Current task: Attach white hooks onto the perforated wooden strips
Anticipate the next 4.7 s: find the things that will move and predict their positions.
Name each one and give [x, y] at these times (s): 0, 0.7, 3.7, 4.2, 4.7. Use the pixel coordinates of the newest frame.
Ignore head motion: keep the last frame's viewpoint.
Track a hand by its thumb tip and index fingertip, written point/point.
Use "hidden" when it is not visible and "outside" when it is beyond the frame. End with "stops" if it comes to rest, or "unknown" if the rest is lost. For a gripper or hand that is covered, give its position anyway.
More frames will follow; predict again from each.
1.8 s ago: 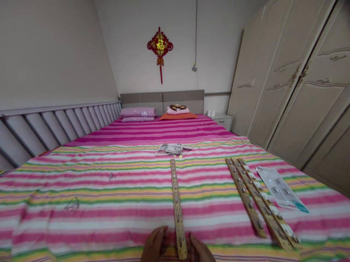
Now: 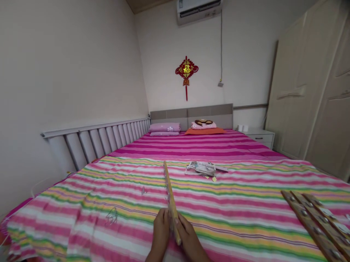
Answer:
perforated wooden strip: [171, 198] [169, 200] [188, 210] [188, 212] [189, 214]
shorter perforated wooden strip: [308, 224] [308, 224] [308, 224] [315, 234] [323, 246]
left hand: [168, 207]/[170, 216] [164, 185]/[167, 194] [190, 221]/[187, 220] [191, 221]/[185, 212] [187, 217]/[185, 213]
right hand: [175, 218]/[170, 208] [174, 225]/[171, 213] unknown

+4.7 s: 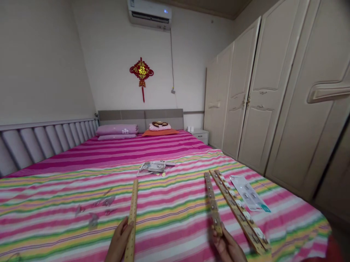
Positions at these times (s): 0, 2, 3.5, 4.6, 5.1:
shorter perforated wooden strip: [212, 200] [119, 201] hidden [138, 216] [138, 216]
perforated wooden strip: [232, 207] [232, 207] [232, 207] [230, 204] [198, 209]
left hand: [130, 221]/[130, 217] [109, 186]/[113, 193] [135, 204]/[132, 198] [140, 213]/[139, 203] [142, 213]/[139, 205]
right hand: [217, 225]/[218, 224] [113, 226]/[113, 224] unknown

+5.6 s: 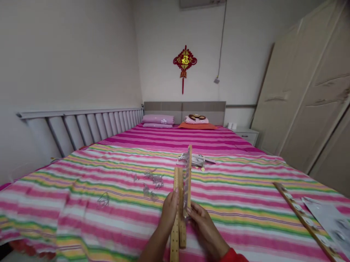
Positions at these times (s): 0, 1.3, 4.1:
perforated wooden strip: [189, 179] [166, 175] [191, 207]
left hand: [177, 188]/[181, 197] [159, 164]/[163, 171] [193, 207]/[188, 193]
right hand: [186, 209]/[184, 202] [166, 202]/[166, 199] [198, 243]/[190, 230]

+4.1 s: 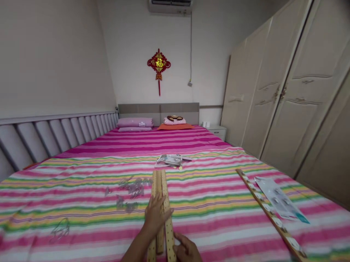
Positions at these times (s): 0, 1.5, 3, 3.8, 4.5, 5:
perforated wooden strip: [266, 208] [204, 206] [142, 185] [148, 199] [155, 208] [166, 209]
left hand: [170, 209]/[165, 196] [165, 205]/[166, 200] [138, 179]/[145, 184] [135, 171]/[141, 179] [135, 172]/[139, 179] [140, 173]/[143, 180]
right hand: [174, 245]/[168, 233] [213, 245]/[207, 234] [144, 223]/[145, 220] [153, 242]/[148, 235] unknown

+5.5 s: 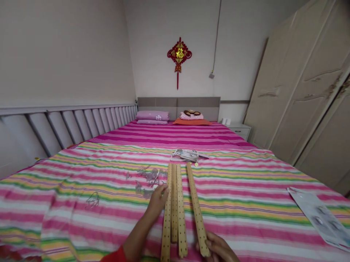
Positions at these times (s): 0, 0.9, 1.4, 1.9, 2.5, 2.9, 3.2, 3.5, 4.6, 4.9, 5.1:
perforated wooden strip: [196, 206] [187, 203] [188, 203] [188, 203] [188, 203] [188, 203] [188, 203] [188, 203] [195, 210] stops
white adhesive hook: hidden [159, 203] [159, 203] [159, 203] [159, 203] [159, 203] [159, 203] [161, 203] [180, 216] [198, 230] [202, 232]
left hand: [168, 189]/[170, 188] [173, 225]/[170, 207] [177, 240]/[172, 217] outside [156, 205]/[162, 231] [161, 208]/[155, 197] [160, 206]/[158, 197] [161, 206]/[160, 197] [177, 213]/[172, 212] [192, 227]/[190, 225] [197, 229]/[192, 226]
right hand: [203, 240]/[196, 235] [191, 236]/[188, 224] outside/[198, 260] outside [248, 220]/[244, 254] [229, 224]/[231, 261] [222, 227]/outside [196, 234]/[203, 260] [205, 237]/[203, 237] [205, 237]/[202, 231] [208, 237]/[206, 239]

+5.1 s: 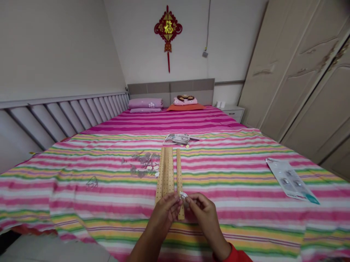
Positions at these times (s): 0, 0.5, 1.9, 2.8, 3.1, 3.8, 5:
white adhesive hook: [183, 196] [184, 197] [182, 197] [186, 205] stops
left hand: [180, 195]/[177, 194] [186, 203]/[184, 202] [181, 194]/[177, 199] [183, 202]/[183, 203] [183, 202]/[183, 204] [182, 215]/[185, 203] [154, 178]/[158, 172]
right hand: [187, 198]/[187, 200] [187, 197]/[187, 202] [187, 214]/[187, 220] [186, 198]/[189, 202] [186, 198]/[189, 202] [187, 197]/[191, 210] [192, 199]/[197, 211]

